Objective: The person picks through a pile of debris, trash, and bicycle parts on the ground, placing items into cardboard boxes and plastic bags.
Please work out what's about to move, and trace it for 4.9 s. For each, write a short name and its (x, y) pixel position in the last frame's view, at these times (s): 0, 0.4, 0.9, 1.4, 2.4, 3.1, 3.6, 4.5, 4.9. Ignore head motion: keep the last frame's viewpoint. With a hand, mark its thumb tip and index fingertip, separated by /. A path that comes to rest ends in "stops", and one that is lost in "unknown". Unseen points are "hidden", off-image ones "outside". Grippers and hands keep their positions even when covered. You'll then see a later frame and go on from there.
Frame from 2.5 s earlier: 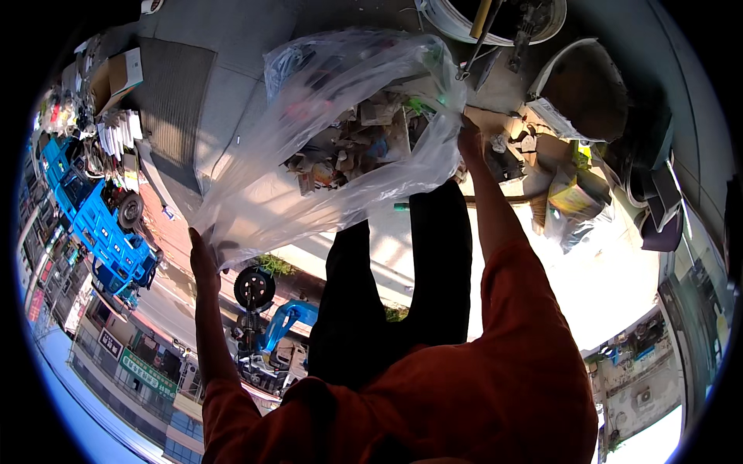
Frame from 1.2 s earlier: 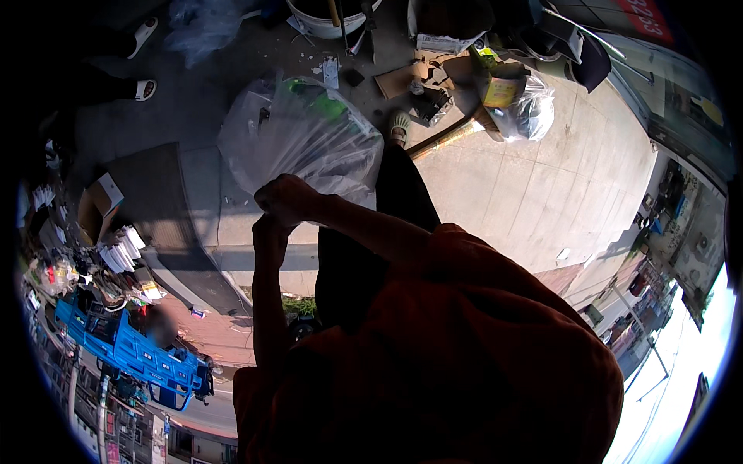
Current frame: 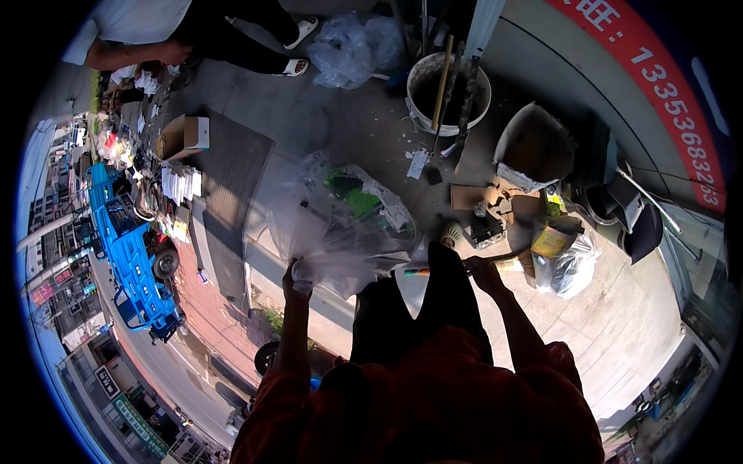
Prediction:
large clear plastic bag of trash: (346, 218) (363, 236) (379, 230) (392, 229) (389, 222) (378, 224) stops
worn white cardboard box: (534, 147) (534, 147) (534, 147) (534, 147) (530, 168) (487, 195) (432, 219) (450, 220) (468, 218)
long brown cardboard strip: (526, 209) (526, 209) (526, 209) (526, 209) (526, 209) (526, 209) (518, 210) (546, 194) (508, 229)
left hand: (290, 264)/(299, 259) (290, 270)/(299, 262) (299, 248)/(305, 246) (339, 254)/(340, 253) (394, 236)/(387, 233) (460, 220)/(452, 226) (437, 268)/(432, 263) (444, 266)/(438, 261) (457, 257)/(447, 258)
right hand: (470, 265)/(467, 264) (482, 225)/(483, 212) (492, 313)/(493, 306) (515, 315)/(513, 309) (547, 185)/(550, 178) (506, 239)/(506, 238) (521, 211)/(520, 207) (558, 208)/(558, 203) (547, 243)/(543, 244)

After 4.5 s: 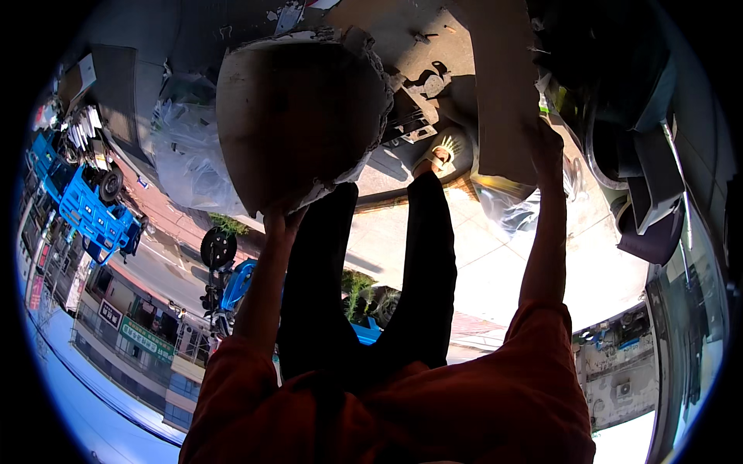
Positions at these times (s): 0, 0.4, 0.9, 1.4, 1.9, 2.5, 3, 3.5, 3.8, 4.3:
worn white cardboard box: (302, 122) (325, 120) (318, 123) (302, 112) (291, 106) (299, 100) (315, 99) (337, 102) (343, 97) (358, 102)
long brown cardboard strip: (505, 93) (375, 166) (315, 150) (305, 129) (305, 126) (303, 119) (308, 109) (326, 126) (330, 117) (340, 122)
flat brown cardboard piece: (370, 66) (370, 66) (370, 66) (370, 66) (367, 13) (360, 15) (394, 19) (375, 82) (356, 66) (367, 77)
small lime-green carton: (525, 100) (525, 100) (525, 100) (525, 100) (525, 100) (525, 100) (525, 100) (525, 100) (532, 91) (485, 88)
left hand: (288, 201)/(286, 187) (305, 188)/(301, 182) (302, 193)/(314, 179) (305, 199)/(308, 190) (302, 205)/(298, 191) (300, 190)/(300, 180) (301, 180)/(298, 169) (314, 174)/(309, 164) (317, 167)/(316, 159) (327, 168)/(321, 159)
right hand: (524, 127)/(527, 117) (466, 210)/(461, 203) (351, 174)/(351, 163) outside (386, 0)/(392, 2) outside outside (419, 86)/(417, 74) (519, 102)/(535, 109) (483, 99)/(497, 90)

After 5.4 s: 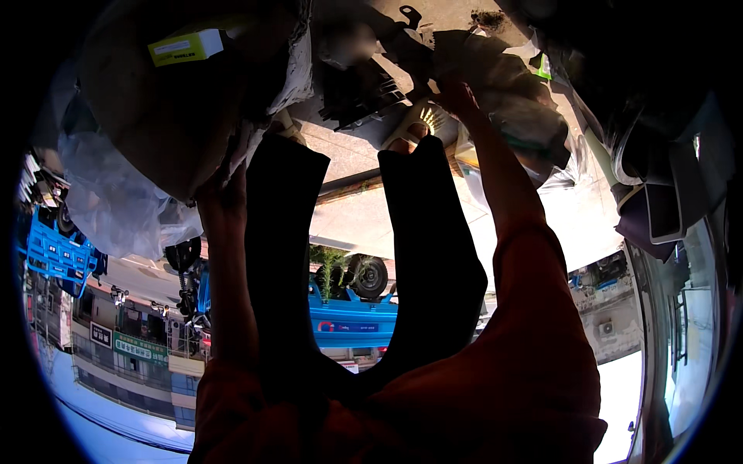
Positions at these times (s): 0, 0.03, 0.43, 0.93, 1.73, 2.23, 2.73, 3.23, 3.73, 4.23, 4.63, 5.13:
worn white cardboard box: (192, 87) (189, 89) (188, 98) (198, 90) (193, 54) (251, 115) (149, 291) (189, 370) (245, 361) (273, 383) (264, 362) (206, 354)
long brown cardboard strip: hidden hidden hidden hidden (201, 102) (233, 177) (189, 328) (217, 375) (262, 361) (285, 382) (273, 362) (211, 352)
flat brown cardboard piece: hidden hidden (258, 36) (254, 31) outside (256, 41) (111, 254) (157, 358) (217, 352) (250, 377) (243, 355) (189, 347)
small lime-green carton: (186, 48) (182, 50) (177, 56) (174, 53) (177, 40) (200, 108) (120, 312) (184, 387) (240, 371) (272, 391) (262, 367) (205, 360)
black plastic frame part: (360, 93) (360, 93) (360, 93) (364, 110) (379, 93) (516, 182) (567, 262) (667, 205) (679, 154) hidden hidden (72, 270)
crumpled whitish wad: (346, 44) (346, 44) (346, 44) (346, 44) (403, 56) hidden hidden hidden hidden hidden hidden hidden
left hand: (224, 159)/(222, 142) (221, 158)/(221, 140) (211, 164)/(216, 147) (206, 166)/(211, 152) (211, 157)/(214, 141) (239, 245)/(242, 223) (229, 366)/(219, 344) (247, 389)/(240, 378) (289, 371)/(283, 367) (314, 394)/(310, 387) (294, 372)/(289, 366) (231, 365)/(228, 359)
right hand: (431, 97)/(439, 85) (432, 96)/(441, 85) (403, 98)/(403, 57) (378, 84)/(361, 74) (399, 77)/(392, 66) (535, 210)/(535, 204) (567, 307)/(569, 292) (667, 301)/(685, 265) (692, 284)/(706, 237) unknown

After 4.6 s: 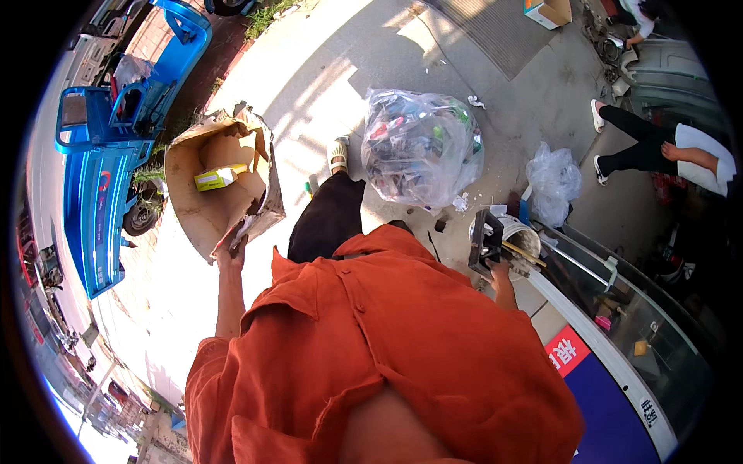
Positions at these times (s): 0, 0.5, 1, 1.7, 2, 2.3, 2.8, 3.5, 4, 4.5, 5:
worn white cardboard box: (223, 182) (223, 78) outside outside outside outside outside outside outside outside hidden
long brown cardboard strip: (232, 200) (232, 95) (322, 1) outside outside outside outside outside hidden hidden hidden
flat brown cardboard piece: (229, 152) (240, 54) outside outside outside outside outside outside outside outside hidden
small lime-green carton: (215, 179) (218, 75) outside outside outside outside outside outside outside outside hidden
black plastic frame part: (485, 242) (464, 212) (506, 161) (563, 108) (580, 107) (603, 98) (624, 72) (615, 10) outside outside outside
left hand: (229, 229)/(236, 222) (214, 126)/(221, 123) (304, 15)/(309, 15) outside outside outside outside outside outside outside unknown
right hand: (488, 261)/(493, 257) (465, 230)/(468, 225) (509, 164)/(510, 165) (580, 99)/(580, 102) (596, 99)/(596, 101) (616, 97)/(616, 98) (632, 70)/(631, 71) (625, 12)/(624, 12) outside unknown

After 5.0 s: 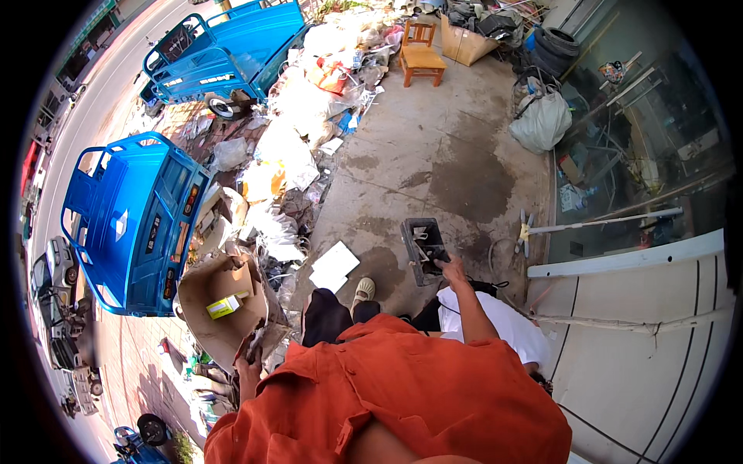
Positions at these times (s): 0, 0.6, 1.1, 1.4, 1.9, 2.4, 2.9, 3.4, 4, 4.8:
worn white cardboard box: (230, 311) (326, 132) (386, 53) (387, 55) (405, 48) (417, 26) (453, 42) (476, 68) (492, 89) (492, 91)
long brown cardboard strip: hidden (323, 149) (383, 65) (393, 64) hidden hidden hidden (484, 70) (498, 88) (501, 91)
flat brown cardboard piece: (230, 284) (334, 120) (394, 46) (394, 49) (408, 45) (413, 20) (440, 37) (463, 63) (482, 86) (482, 88)
small lime-green carton: (223, 306) (316, 128) (380, 48) (385, 51) (404, 47) (414, 23) (450, 41) (477, 68) (496, 91) (497, 94)
black plastic frame part: (425, 251) (497, 185) (510, 138) (509, 78) (501, 25) (498, 10) (489, 5) hidden hidden hidden
crumpled whitish wad: hidden hidden hidden hidden (513, 17) (506, 4) outside (480, 16) (466, 22) (440, 22)
left hand: (245, 348)/(248, 341) (317, 168)/(318, 165) (372, 75)/(375, 76) (389, 70)/(390, 71) (410, 54)/(411, 55) (434, 39)/(433, 39) (475, 51)/(472, 52) (496, 72)/(493, 74) (508, 87)/(507, 90) (513, 90)/(512, 95)
right hand: (436, 262)/(440, 255) (501, 187)/(505, 186) (514, 132)/(515, 133) (516, 73)/(517, 72) (513, 23)/(512, 16) (506, 8)/(505, 4) outside (480, 16)/(477, 15) (467, 21)/(462, 21) (440, 21)/(436, 20)

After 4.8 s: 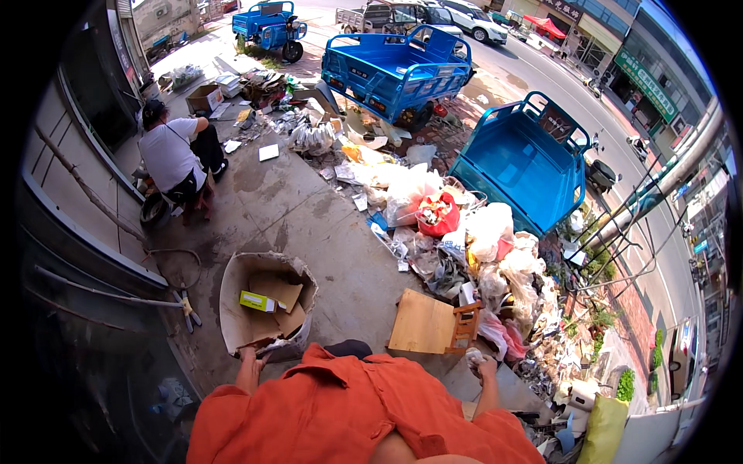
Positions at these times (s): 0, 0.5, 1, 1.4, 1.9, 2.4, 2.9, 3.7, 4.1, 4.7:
worn white cardboard box: (267, 305) (358, 258) (430, 280) (456, 319) (446, 322) (426, 309) (365, 280) (250, 271) (221, 297) (200, 300)
long brown cardboard strip: (264, 325) (342, 282) (401, 296) (426, 323) (427, 326) (409, 320) (338, 293) (240, 300) (223, 316) hidden
flat brown cardboard piece: (276, 290) (387, 252) (458, 283) (481, 334) (474, 333) (446, 320) (389, 283) (263, 253) (228, 286) (207, 286)
small lime-green carton: (257, 302) (359, 248) (433, 267) (468, 308) (459, 312) (430, 300) (364, 269) (243, 263) (213, 299) (201, 302)
crumpled whitish wad: (474, 358) (520, 337) hidden hidden hidden hidden hidden hidden hidden hidden
left hand: (254, 346)/(252, 341) (316, 298)/(319, 290) (369, 300)/(373, 297) (404, 323)/(407, 322) (404, 320)/(403, 322) (319, 343)/(317, 341) (306, 300)/(309, 307) (238, 315)/(237, 315) (218, 328)/(220, 331) (203, 337)/(210, 342)
right hand: (474, 358)/(480, 354) (519, 340)/(528, 325) (505, 346)/(511, 337) (492, 368)/(488, 367) (466, 375)/(467, 374) (450, 359)/(450, 356) (405, 326)/(406, 329) (318, 262)/(322, 263) (419, 278)/(417, 281) (411, 253)/(411, 253)

